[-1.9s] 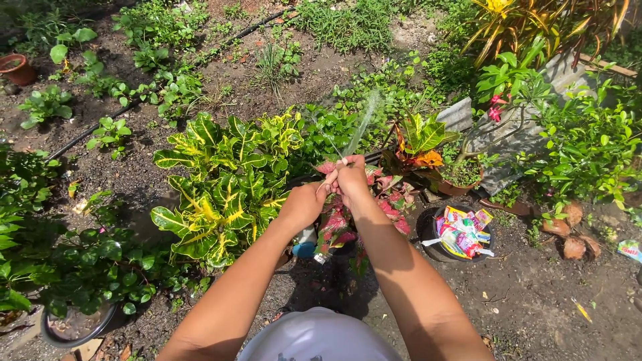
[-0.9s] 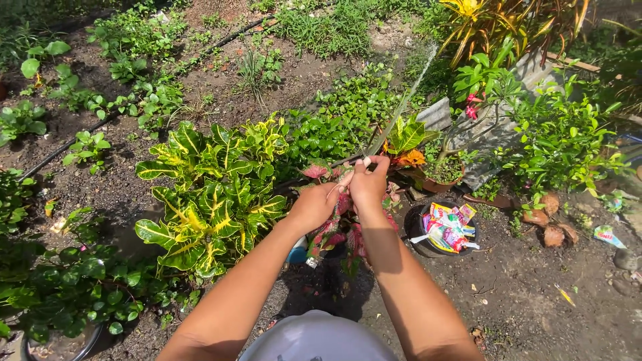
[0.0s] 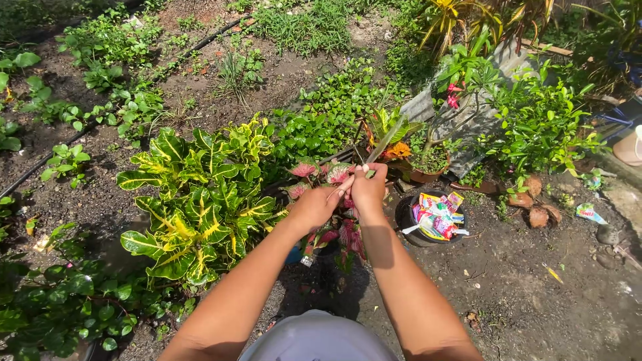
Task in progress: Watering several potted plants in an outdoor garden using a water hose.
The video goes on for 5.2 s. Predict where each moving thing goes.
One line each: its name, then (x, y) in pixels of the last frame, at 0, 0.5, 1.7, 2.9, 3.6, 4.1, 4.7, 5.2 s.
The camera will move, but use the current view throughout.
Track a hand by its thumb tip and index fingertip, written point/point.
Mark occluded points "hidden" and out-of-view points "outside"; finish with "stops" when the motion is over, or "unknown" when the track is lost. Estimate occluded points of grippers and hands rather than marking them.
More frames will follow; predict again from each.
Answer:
tan garden hose: (347, 186) (322, 192) (297, 246) (303, 224) (309, 223) (309, 223) (311, 224) (315, 227)
left hand: (339, 194)/(340, 194) (319, 201)/(319, 204) (305, 207)/(307, 218) (304, 196)/(302, 175) (309, 196)/(309, 178) (309, 196)/(308, 178) (310, 198)/(310, 180) (314, 202)/(316, 185)
right hand: (358, 166)/(365, 167) (330, 167)/(334, 165) (306, 165)/(306, 165) (309, 163)/(310, 159) (313, 164)/(313, 162) (311, 164)/(309, 162) (314, 166)/(314, 164) (318, 171)/(318, 171)

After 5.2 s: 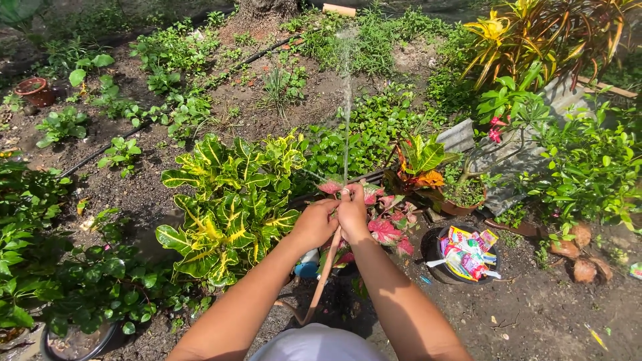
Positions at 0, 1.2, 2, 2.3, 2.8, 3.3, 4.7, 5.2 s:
left hand: (336, 220)/(340, 203) (341, 223)/(346, 205) (343, 223)/(348, 208) (346, 224)/(351, 209) (347, 226)/(352, 210) (348, 222)/(353, 206) (346, 214)/(350, 197) (347, 212)/(351, 192)
right hand: (344, 189)/(344, 189) (354, 193)/(354, 191) (355, 196)/(356, 194) (360, 198)/(360, 195) (361, 197)/(362, 196) (362, 193)/(362, 191) (357, 182)/(358, 179) (358, 179)/(359, 177)

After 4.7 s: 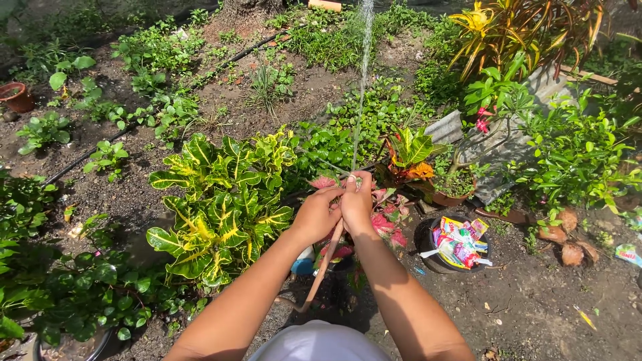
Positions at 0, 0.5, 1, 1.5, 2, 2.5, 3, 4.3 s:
tan garden hose: (335, 239) (336, 237) (337, 237) (338, 238) (341, 237) (343, 239) (346, 239) (352, 244)
left hand: (341, 209)/(344, 191) (342, 207)/(344, 187) (343, 208)/(346, 188) (346, 209)/(351, 190) (350, 210)/(355, 192) (352, 211)/(358, 192) (357, 211)/(363, 192) (366, 215)/(373, 198)
right hand: (350, 177)/(351, 174) (351, 174)/(352, 172) (354, 174)/(355, 172) (359, 177)/(360, 175) (364, 179)/(365, 176) (366, 178)/(368, 176) (371, 179)/(372, 177) (383, 186)/(384, 185)

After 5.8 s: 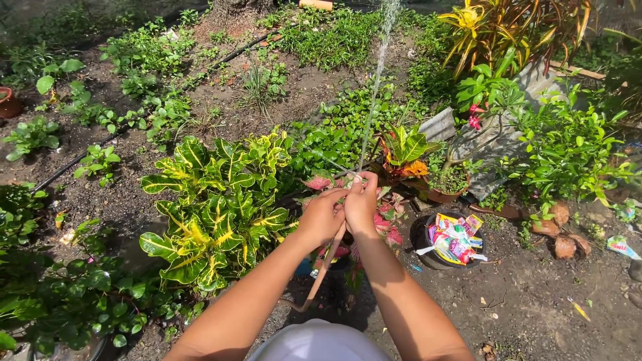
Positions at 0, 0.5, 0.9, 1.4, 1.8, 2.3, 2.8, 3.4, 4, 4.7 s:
tan garden hose: (337, 240) (336, 240) (334, 241) (332, 241) (331, 242) (330, 244) (331, 248) (330, 251) stops
left hand: (344, 211)/(348, 191) (341, 211)/(346, 190) (339, 211)/(343, 192) (337, 211)/(340, 193) (335, 211)/(338, 193) (333, 214)/(336, 196) (332, 222)/(335, 203) (333, 224)/(336, 209) (334, 224)/(340, 210) (331, 228)/(334, 216)
right hand: (357, 178)/(358, 176) (353, 178)/(354, 176) (350, 179)/(351, 177) (348, 180)/(348, 177) (345, 179)/(344, 176) (342, 182)/(342, 180) (343, 189)/(344, 189) (342, 193)/(343, 193) (346, 195)/(347, 193) (341, 198)/(341, 198)

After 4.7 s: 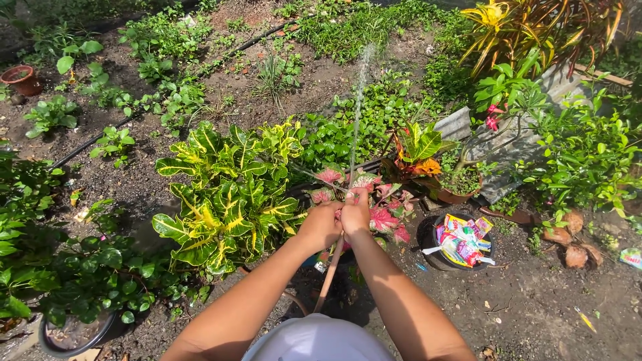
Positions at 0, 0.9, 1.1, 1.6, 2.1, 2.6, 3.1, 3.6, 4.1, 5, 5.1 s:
tan garden hose: (338, 248) (337, 247) (337, 247) (338, 246) (339, 245) (340, 245) (342, 245) (341, 245) (360, 241) (348, 222) (346, 220)
left hand: (339, 222)/(343, 211) (339, 222)/(341, 208) (338, 222)/(340, 209) (335, 222)/(334, 208) (334, 224)/(331, 207) (335, 227)/(330, 209) (335, 226)/(329, 211) (334, 228)/(327, 209) (341, 238)/(334, 229) (309, 208)/(308, 201) (315, 209)/(315, 202)
right hand: (350, 193)/(350, 193) (351, 192)/(350, 192) (348, 192)/(348, 192) (339, 192)/(339, 191) (334, 192)/(334, 190) (332, 195)/(332, 193) (329, 195)/(327, 195) (328, 196)/(327, 195) (347, 173)/(351, 191) (350, 157)/(351, 148) (347, 156)/(346, 149)

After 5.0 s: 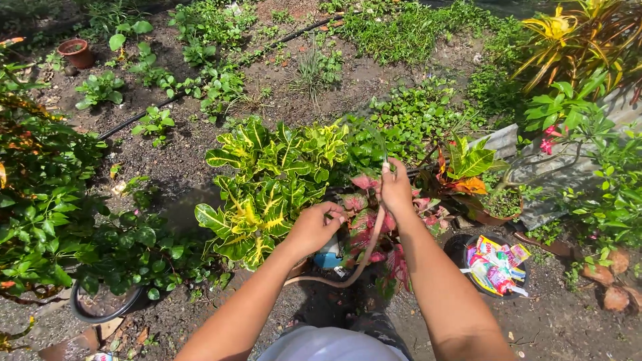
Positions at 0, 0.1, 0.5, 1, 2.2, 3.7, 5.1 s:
left hand: (340, 220)/(340, 212) (347, 222)/(347, 214) (361, 218)/(357, 211) (360, 208)/(357, 203) (360, 215)/(354, 210) (365, 221)/(361, 214) (357, 215)/(351, 209)
right hand: (385, 170)/(387, 161) (383, 169)/(382, 161) (388, 170)/(385, 188) (389, 194)/(384, 210) (380, 186)/(376, 181) (369, 192)/(363, 189) (371, 195)/(365, 191)

